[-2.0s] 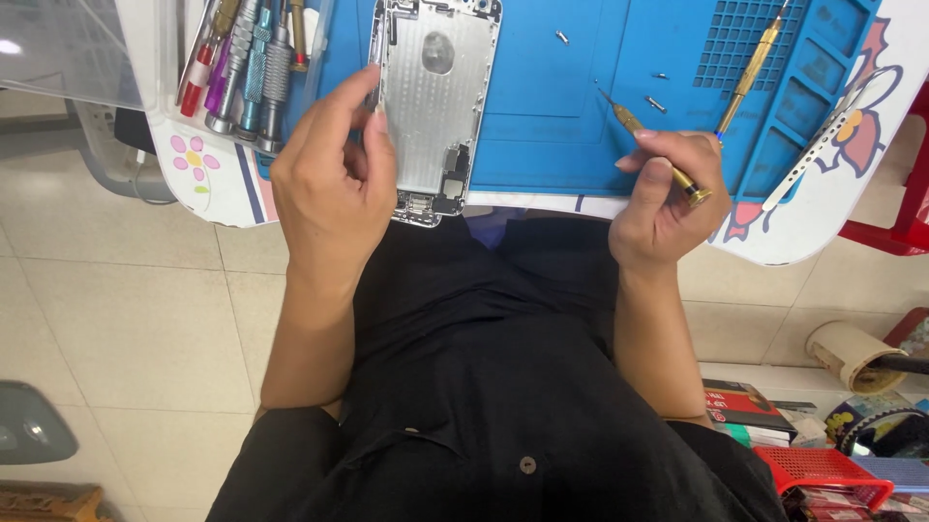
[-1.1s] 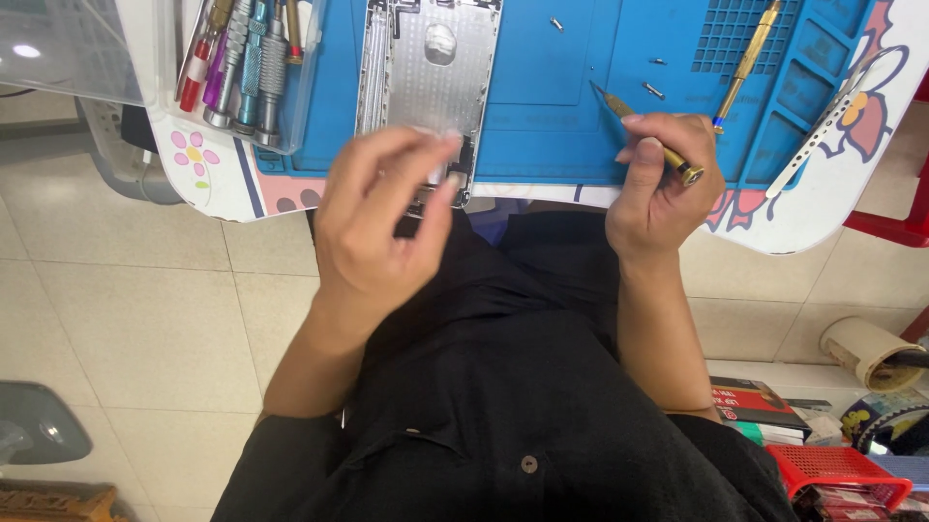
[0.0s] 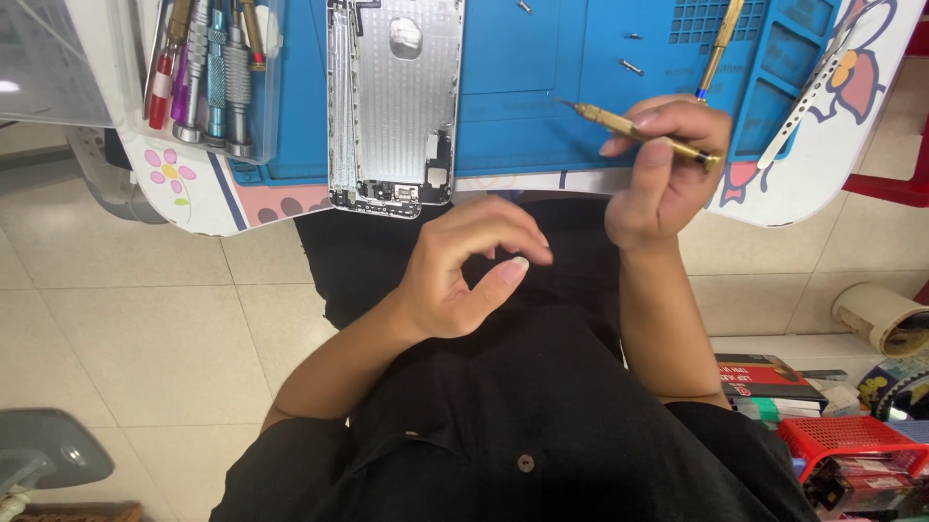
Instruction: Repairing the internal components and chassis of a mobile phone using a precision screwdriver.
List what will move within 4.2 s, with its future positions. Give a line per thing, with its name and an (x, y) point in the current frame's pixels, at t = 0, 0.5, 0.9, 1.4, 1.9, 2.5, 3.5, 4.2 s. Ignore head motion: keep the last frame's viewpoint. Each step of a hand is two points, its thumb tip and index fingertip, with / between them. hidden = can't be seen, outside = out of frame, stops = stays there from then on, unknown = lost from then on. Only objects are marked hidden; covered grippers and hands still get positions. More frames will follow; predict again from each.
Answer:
gold precision screwdriver with dark end: (639, 133) (661, 159) (661, 153) (662, 151) (665, 237) (637, 301) (639, 286) (642, 279)
left hand: (519, 264)/(527, 258) (555, 196)/(546, 149) (562, 183)/(554, 161) (549, 180)/(536, 170) (536, 250)/(519, 232) (536, 312)/(521, 289) (535, 297)/(521, 275) (542, 301)/(526, 271)
right hand: (658, 140)/(655, 120) (702, 153)/(670, 148) (701, 145)/(666, 139) (707, 144)/(674, 137) (723, 239)/(679, 218) (685, 327)/(644, 284) (684, 307)/(644, 272) (688, 291)/(646, 262)

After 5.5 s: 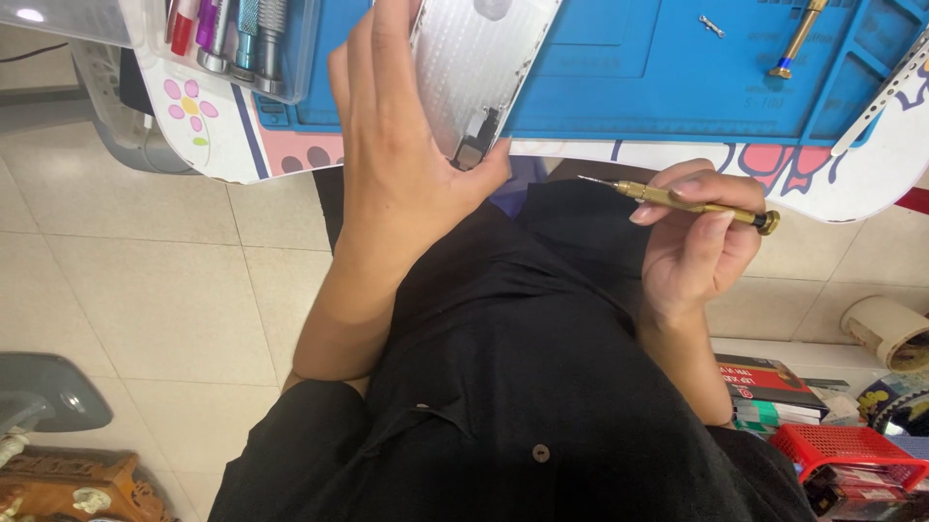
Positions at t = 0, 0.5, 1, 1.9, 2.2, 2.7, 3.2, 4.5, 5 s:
gold precision screwdriver with dark end: (679, 200) (699, 313) (653, 321) (594, 314) (593, 300) (586, 288) (585, 286) stops
silver phone housing with black components: (472, 61) (571, 180) (584, 263) (556, 248) (558, 249) (560, 252) (561, 251) (558, 246) (558, 244)
left hand: (493, 140)/(404, 8) (538, 308)/(518, 105) (497, 210)/(580, 214) (476, 198)/(546, 233) (476, 205)/(550, 240) (479, 212)/(547, 258) (480, 212)/(544, 258) (477, 206)/(549, 243) (475, 204)/(546, 240)
right hand: (723, 219)/(687, 192) (707, 343)/(718, 297) (644, 323)/(680, 298) (571, 308)/(588, 285) (569, 283)/(585, 268) (560, 278)/(579, 259) (558, 275)/(577, 257) stops

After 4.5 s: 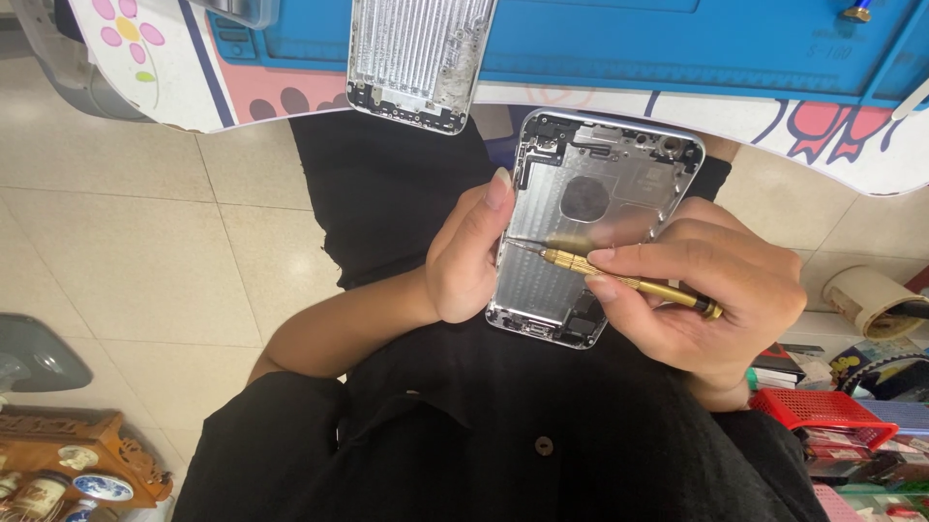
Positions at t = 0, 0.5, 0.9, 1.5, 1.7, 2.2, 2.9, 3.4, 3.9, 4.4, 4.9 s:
gold precision screwdriver with dark end: (617, 277) (617, 273) (618, 270) (618, 269) (613, 269) (609, 265) (608, 261) (606, 260) (603, 258) stops
silver phone housing with black components: (586, 229) (587, 227) (588, 226) (588, 223) (585, 222) (583, 220) (580, 218) (579, 214) stops
left hand: (493, 178)/(573, 223) (491, 176)/(570, 220) (491, 174)/(570, 217) (491, 170)/(567, 214) (491, 170)/(570, 213) (495, 164)/(567, 206) (492, 161)/(566, 206) (489, 156)/(567, 190) (490, 155)/(563, 190) (486, 155)/(556, 179) (486, 157)/(554, 188)

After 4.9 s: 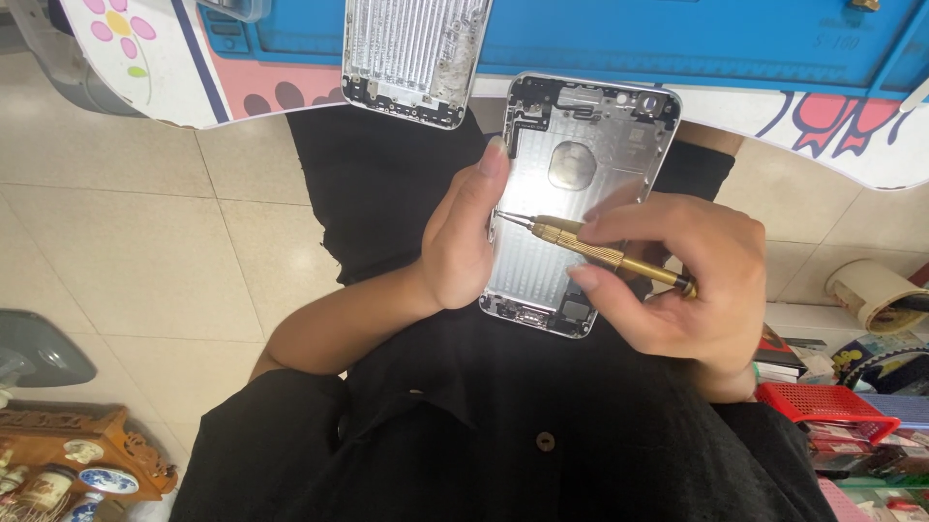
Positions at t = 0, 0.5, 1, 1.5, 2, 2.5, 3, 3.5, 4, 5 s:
gold precision screwdriver with dark end: (598, 252) (598, 253) (594, 243) (597, 243) (696, 198) (725, 138) (730, 111) (725, 50) (719, 42) (726, 106)
silver phone housing with black components: (575, 206) (575, 205) (568, 203) (570, 199) (567, 196) (590, 131) (604, 119) (614, 59) (606, 45) (645, 53)
bare ribbed silver phone housing: (414, 35) (414, 35) (414, 35) (414, 35) (414, 35) (414, 35) (414, 35) (414, 35) outside (477, 48)
left hand: (483, 153)/(553, 184) (485, 149)/(561, 182) (480, 147)/(553, 170) (480, 148)/(547, 183) (488, 145)/(553, 165) (513, 133)/(568, 126) (559, 186)/(602, 145) (538, 191)/(516, 178) (500, 129)/outside (479, 194)/outside
right hand: (576, 258)/(598, 237) (578, 256)/(604, 235) (571, 247)/(600, 232) (573, 241)/(605, 229) (715, 243)/(687, 209) (598, 290)/(689, 137) (604, 205)/(695, 100) (606, 157)/(682, 56) (603, 150)/(674, 48) (634, 192)/(696, 112)

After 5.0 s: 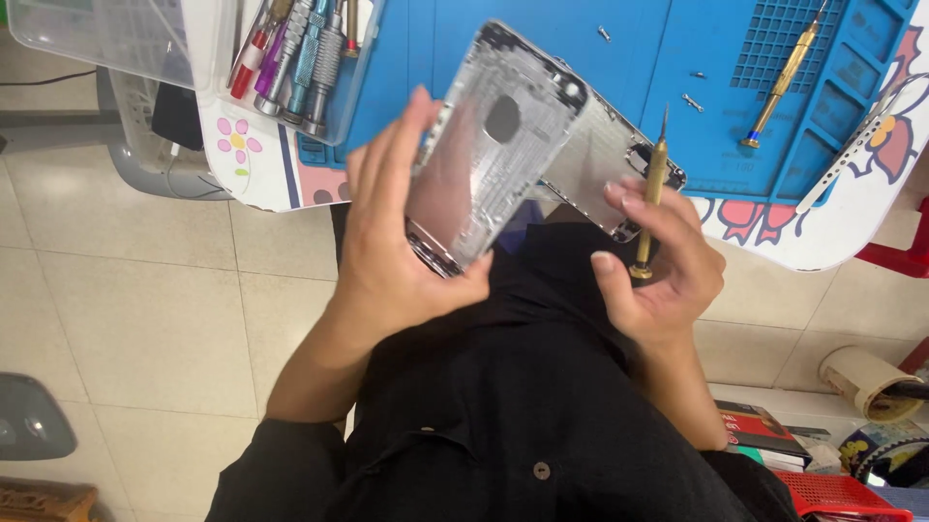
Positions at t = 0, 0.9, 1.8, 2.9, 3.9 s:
gold precision screwdriver with dark end: (653, 191) (757, 218) (599, 334) (573, 320) (538, 300)
silver phone housing with black components: (598, 157) (582, 142) stops
bare ribbed silver phone housing: (486, 152) (571, 269) (560, 274) (570, 280) (548, 255)
left hand: (485, 249)/(409, 109) (533, 242)/(576, 199) (494, 221)/(585, 221) (493, 239)/(563, 259) (479, 218)/(543, 222)
right hand: (598, 249)/(634, 195) (732, 276)/(751, 228) (592, 336)/(613, 322) (565, 317)/(580, 304) (535, 319)/(542, 294)

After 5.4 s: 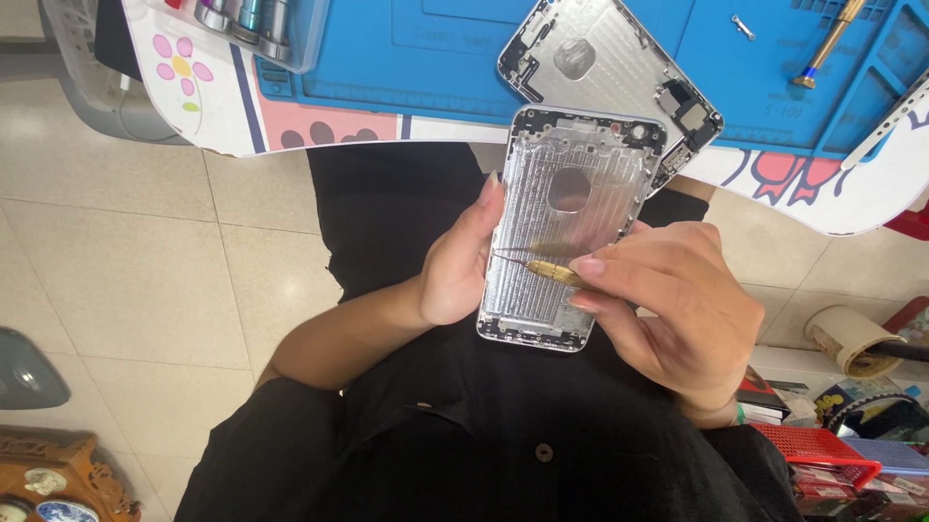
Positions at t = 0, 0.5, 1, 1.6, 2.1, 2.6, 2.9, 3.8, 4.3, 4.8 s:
gold precision screwdriver with dark end: (572, 277) (572, 276) (574, 273) (581, 277) (582, 276) (558, 266) (554, 263) (545, 260) stops
bare ribbed silver phone housing: (568, 226) (568, 226) (564, 223) (569, 226) (571, 225) (562, 219) (559, 217) stops
left hand: (488, 183)/(561, 201) (490, 185)/(564, 195) (484, 182)/(555, 188) (491, 186)/(559, 200) (490, 186)/(563, 203) (483, 179)/(556, 197) (479, 176)/(562, 184) (471, 177)/(539, 168) (471, 177)/(536, 185) (472, 178)/(545, 191)
right hand: (565, 295)/(592, 266) (564, 292)/(591, 264) (562, 286)/(592, 256) (568, 284)/(600, 255) (572, 285)/(604, 256) (561, 290)/(576, 260) (563, 292)/(575, 251) (556, 279)/(561, 261) (552, 282)/(564, 252) (554, 274)/(567, 260)

